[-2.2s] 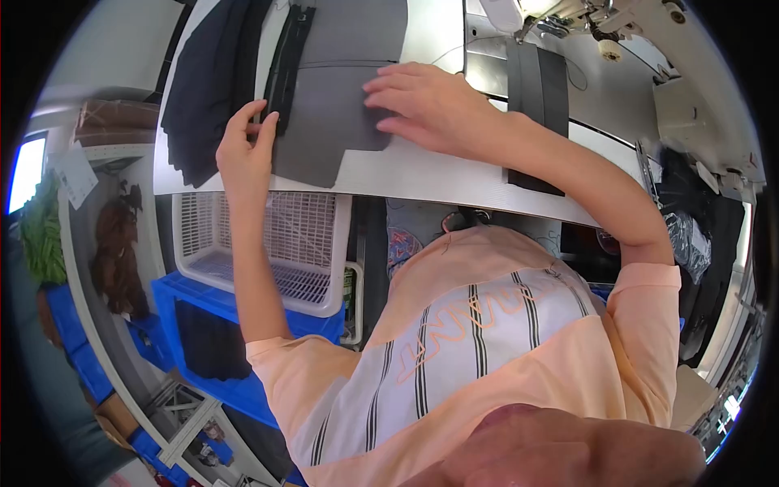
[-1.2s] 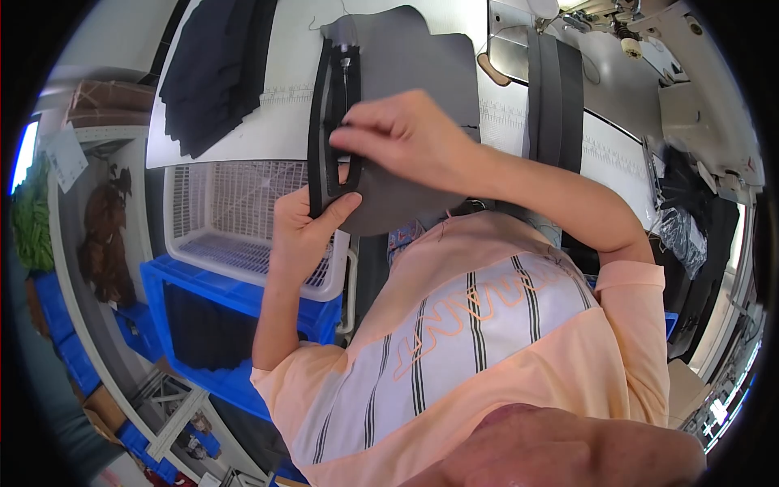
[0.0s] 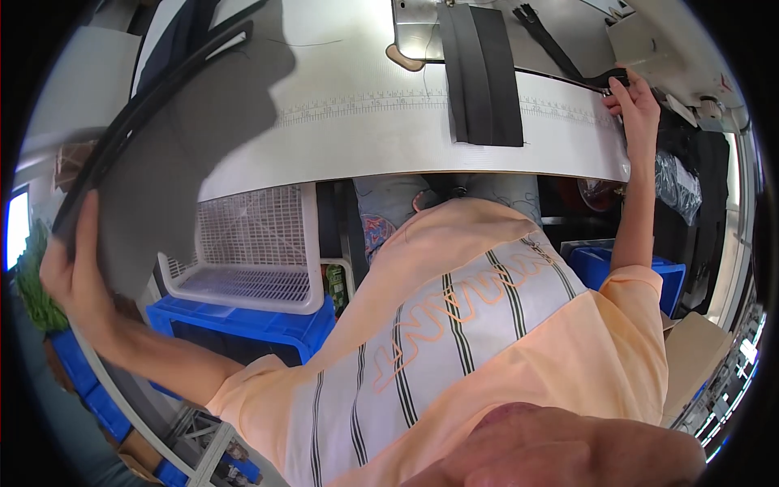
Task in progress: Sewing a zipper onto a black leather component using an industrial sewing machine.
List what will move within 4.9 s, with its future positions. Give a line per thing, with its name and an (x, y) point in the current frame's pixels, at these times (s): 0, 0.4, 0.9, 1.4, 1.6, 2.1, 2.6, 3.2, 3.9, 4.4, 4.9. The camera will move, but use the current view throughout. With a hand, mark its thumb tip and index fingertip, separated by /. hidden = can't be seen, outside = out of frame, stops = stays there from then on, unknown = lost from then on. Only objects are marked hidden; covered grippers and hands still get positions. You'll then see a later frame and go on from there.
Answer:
black leather panel with slot: (173, 144) (279, 125) (296, 140) (294, 143) (294, 141) (296, 138) (295, 140) stops
black metal-toothed zipper: (566, 61) (546, 49) stops
left hand: (108, 198)/(109, 181) (326, 239)/(343, 185) (265, 46)/(258, 40) (262, 46)/(254, 48) (265, 43)/(257, 46) (271, 42)/(260, 41) (271, 42)/(261, 41) (270, 46)/(260, 47) (271, 41)/(261, 41) (265, 44)/(254, 48) (276, 45)/(269, 49)
right hand: (619, 76)/(617, 66) (541, 92)/(537, 72) (284, 50)/(290, 42) (341, 125)/(354, 134) (402, 197)/(416, 191) (314, 91)/(309, 84) (318, 75)/(307, 79) (306, 96)/(313, 99) (366, 146)/(363, 138) (529, 240)/(529, 238) (394, 122)/(390, 111)

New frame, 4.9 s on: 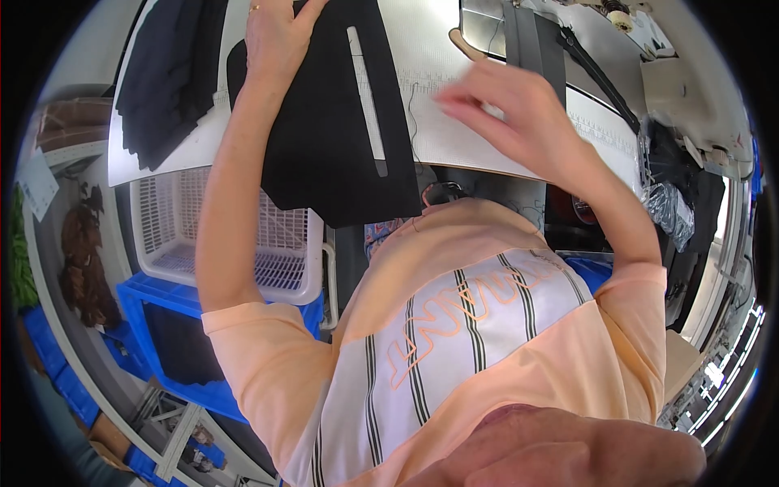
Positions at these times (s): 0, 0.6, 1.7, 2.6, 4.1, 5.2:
black leather panel with slot: (326, 107) (328, 110) (297, 59) stops
black metal-toothed zipper: (602, 77) (602, 77) (609, 90) (585, 161) (573, 195) (573, 142)
folded dark gray fabric lining: (537, 58) (537, 58) (537, 58) (537, 58) (537, 58) (544, 77)
left hand: outside outside (402, 22)/outside (567, 178)/(569, 168) (552, 209)/(564, 207) (500, 71)/(518, 35)
right hand: (453, 108)/(450, 95) (356, 33)/(358, 28) (617, 102)/(618, 100) (586, 132)/(570, 120) (547, 41)/(547, 34) (568, 122)/(568, 97)

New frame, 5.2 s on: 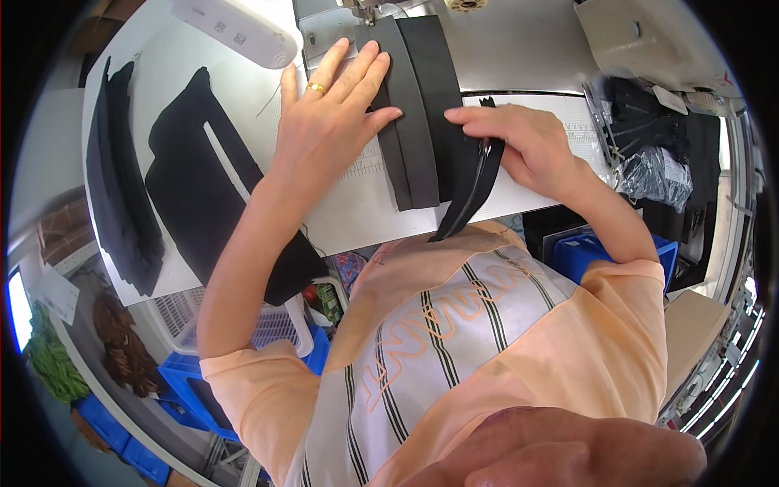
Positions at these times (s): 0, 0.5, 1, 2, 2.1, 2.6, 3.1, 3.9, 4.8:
black metal-toothed zipper: (477, 177) (428, 150) (421, 147) (402, 146) (403, 146) (404, 147) (401, 148) (427, 143) (421, 147)
folded dark gray fabric lining: (416, 112) (453, 148) (455, 145) (448, 135) (448, 135) (448, 135) (448, 135) (448, 135) (451, 121)
left hand: (386, 110)/(386, 60) (396, 149)/(393, 109) (387, 129)/(394, 105) (377, 110)/(381, 97) (374, 109)/(382, 96) (374, 110)/(382, 98) (373, 97)/(378, 83) (372, 90)/(376, 71) (407, 148)/(382, 78)
right hand: (482, 138)/(461, 119) (423, 87)/(397, 72) (427, 105)/(410, 76) unknown

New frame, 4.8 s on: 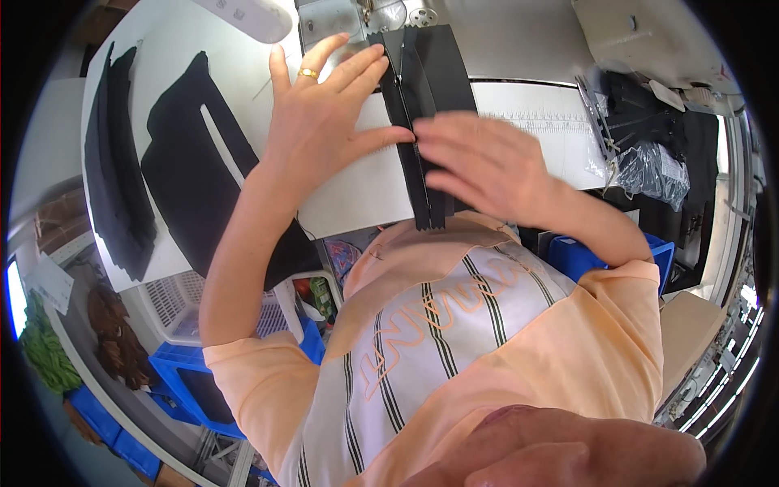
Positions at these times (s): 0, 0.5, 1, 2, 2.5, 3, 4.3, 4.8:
black leather panel with slot: (202, 170) (202, 170) (202, 170) (205, 171) (354, 159) (356, 128) (364, 142) (364, 142)
black metal-toothed zipper: (414, 131) (411, 125) (412, 124) (416, 128) (491, 119) (488, 120) (418, 124) (418, 124)
folded dark gray fabric lining: (443, 103) (442, 111) (444, 109) (444, 126) (514, 125) (515, 125) (466, 139) (466, 139)
left hand: (400, 133)/(376, 63) (402, 142)/(383, 70) (400, 138)/(388, 70) (255, 252)/(252, 206) (397, 251)/(403, 230) (398, 209)/(411, 178) (402, 237)/(414, 210) (405, 237)/(414, 210)
right hand: (430, 178)/(426, 151) (421, 128)/(414, 85) (424, 126)/(416, 85) (423, 115)/(416, 84) (500, 108)/(502, 79) (496, 111)/(500, 82) (448, 106)/(432, 70) (449, 110)/(434, 75)

